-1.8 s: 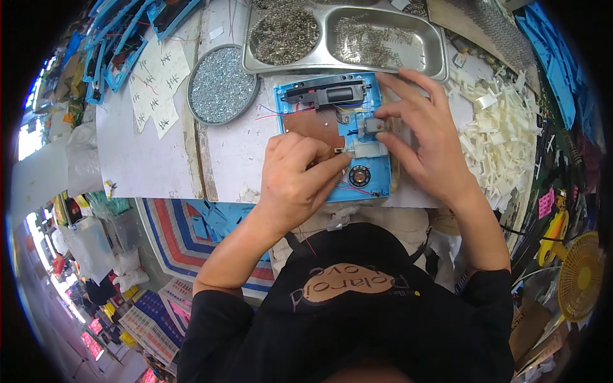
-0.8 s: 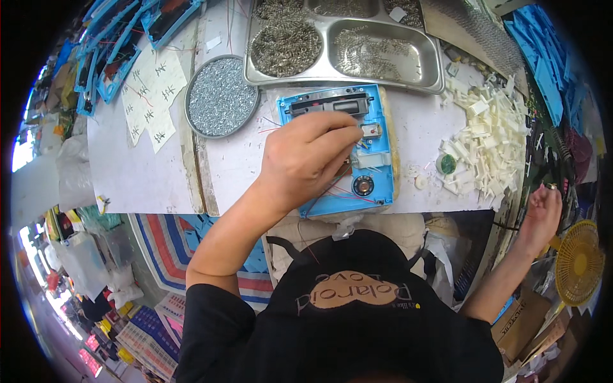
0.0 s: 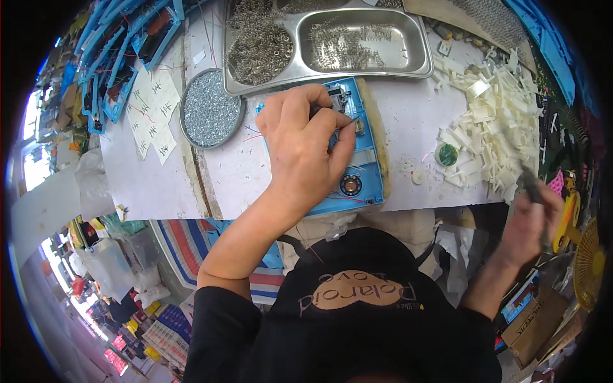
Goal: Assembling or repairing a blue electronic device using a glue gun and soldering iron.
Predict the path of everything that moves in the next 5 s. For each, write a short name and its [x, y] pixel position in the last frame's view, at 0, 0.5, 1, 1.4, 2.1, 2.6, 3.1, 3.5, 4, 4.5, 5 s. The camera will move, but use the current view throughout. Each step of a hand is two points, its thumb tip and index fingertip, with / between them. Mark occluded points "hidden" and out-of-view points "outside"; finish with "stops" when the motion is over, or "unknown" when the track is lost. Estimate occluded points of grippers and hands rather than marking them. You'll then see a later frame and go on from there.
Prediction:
black soldering iron: [528, 182] [432, 172] [427, 170] [424, 170] [433, 172] [437, 171] [436, 171] [434, 173] [429, 180] [426, 181] [437, 176]
left hand: [345, 129]/[344, 122] [344, 130]/[343, 124] [346, 132]/[344, 127] [345, 131]/[343, 125] [346, 130]/[343, 125] [343, 129]/[343, 120] [344, 130]/[346, 119] [345, 139]/[346, 130] [349, 140]/[348, 133] [350, 146]/[350, 135] [351, 146]/[351, 135]
right hand: [537, 208]/[543, 194] [430, 186]/[437, 165] [427, 182]/[433, 163] [425, 183]/[431, 167] [431, 185]/[439, 165] [437, 183]/[445, 166] [436, 183]/[443, 165] [434, 188]/[442, 169] [430, 192]/[437, 177] [426, 194]/[433, 177] [438, 193]/[448, 174]

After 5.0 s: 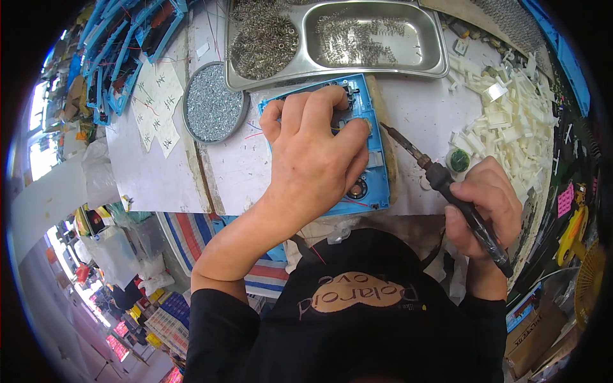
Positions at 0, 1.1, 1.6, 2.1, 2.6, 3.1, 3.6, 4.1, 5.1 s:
black soldering iron: [446, 186] [455, 188] [457, 181] [444, 179] [430, 178] [434, 180] [436, 177] [440, 178] [441, 178]
thin red and black wire pair: [254, 132] [254, 132] [274, 131] [272, 121] [281, 121] [272, 127] [277, 128] [290, 125] [313, 127]
left hand: [357, 147]/[358, 136] [355, 142]/[359, 130] [271, 148]/[263, 128] [269, 125]/[266, 121] [279, 127]/[269, 125] [273, 131]/[267, 129] [274, 134]/[268, 133] [286, 134]/[284, 126] [310, 136]/[306, 130]
right hand: [446, 203]/[458, 185] [453, 204]/[464, 188] [460, 202]/[471, 180] unknown

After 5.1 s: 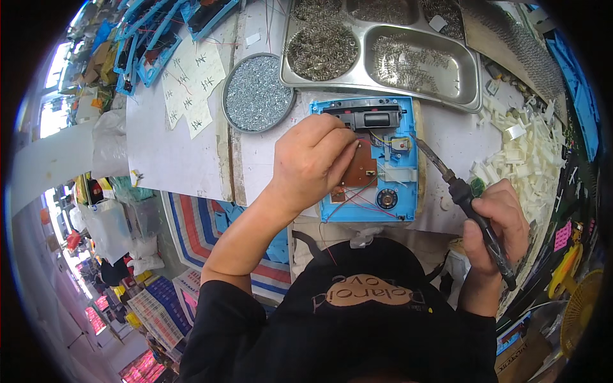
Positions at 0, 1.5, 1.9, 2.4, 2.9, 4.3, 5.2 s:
black soldering iron: [466, 200] [485, 201] [487, 205] [544, 238] hidden hidden hidden
thin red and black wire pair: [359, 137] [334, 127] [329, 128] hidden hidden [334, 127] [334, 132]
left hand: [352, 144]/[351, 138] [317, 138]/[328, 126] [319, 135]/[324, 127] [303, 132]/[298, 128] [297, 127]/[291, 125] [327, 132]/[322, 128] [340, 140]/[331, 132]
right hand: [464, 219]/[478, 200] [483, 223]/[498, 202] [485, 227]/[501, 207] [539, 248]/[552, 239] unknown

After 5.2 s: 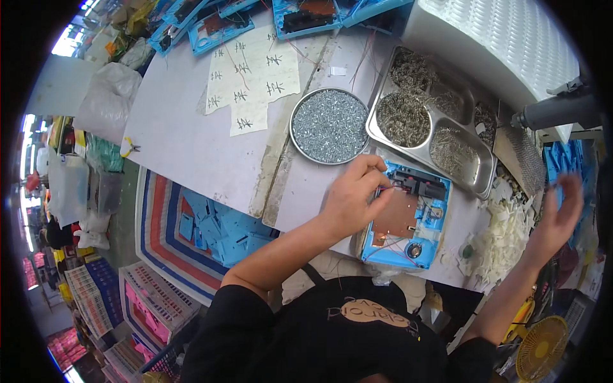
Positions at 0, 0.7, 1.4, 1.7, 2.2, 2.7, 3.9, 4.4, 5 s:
grey electric screwdriver: [562, 110] [490, 150] [470, 129] [471, 131] [482, 169] [457, 246] [493, 201] [538, 184] [548, 181]
thin red and black wire pair: [395, 187] [388, 180] [389, 185] [390, 184] [390, 182] [397, 179] [396, 177] [392, 187] [381, 180]
left hand: [390, 193]/[387, 185] [382, 203]/[384, 167] [385, 203]/[385, 178] [387, 203]/[386, 174] [386, 204]/[386, 173] [390, 202]/[391, 172] [391, 200]/[394, 168] [385, 193]/[379, 190] [376, 207]/[361, 210]
right hand: [551, 189]/[568, 176] [420, 150]/[438, 124] [408, 146]/[418, 126] [411, 151]/[419, 128] [407, 182]/[420, 153] [403, 233]/[416, 211] [430, 207]/[440, 178] [483, 180]/[494, 156] [486, 176]/[493, 152]

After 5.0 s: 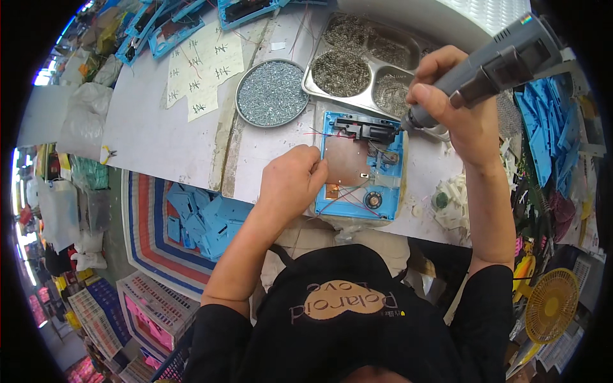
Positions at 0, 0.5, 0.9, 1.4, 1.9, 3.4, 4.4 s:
grey electric screwdriver: [484, 74] [496, 75] [483, 69] [472, 62] [468, 58] [503, 41] [503, 41]
thin red and black wire pair: [324, 137] [316, 127] [318, 120] [326, 137] [325, 134] [344, 131] [336, 125]
left hand: [323, 164]/[310, 170] [326, 152]/[317, 152] [321, 123]/[316, 112] [318, 139]/[317, 134] [327, 140]/[318, 137] [328, 165]/[319, 170] [334, 141]/[332, 129]
right hand: [412, 93]/[419, 71] [432, 80]/[432, 69] [428, 72]/[426, 62] [421, 60]/[428, 54] [423, 52]/[430, 50] [344, 127]/[350, 125] [337, 130]/[348, 126]

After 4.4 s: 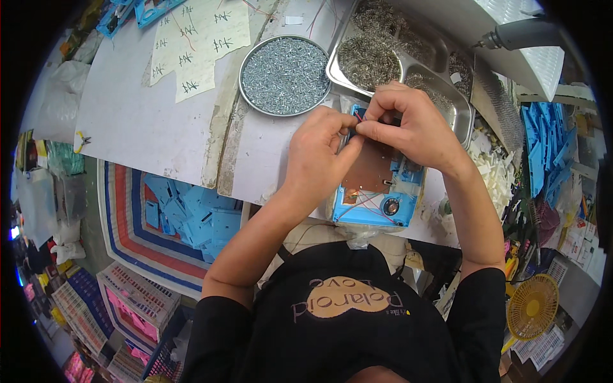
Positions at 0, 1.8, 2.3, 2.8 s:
grey electric screwdriver: [527, 34] hidden [509, 100] [526, 71]
left hand: [354, 138]/[354, 126] [338, 125]/[333, 120] [347, 151]/[329, 152] [333, 193]/[314, 195]

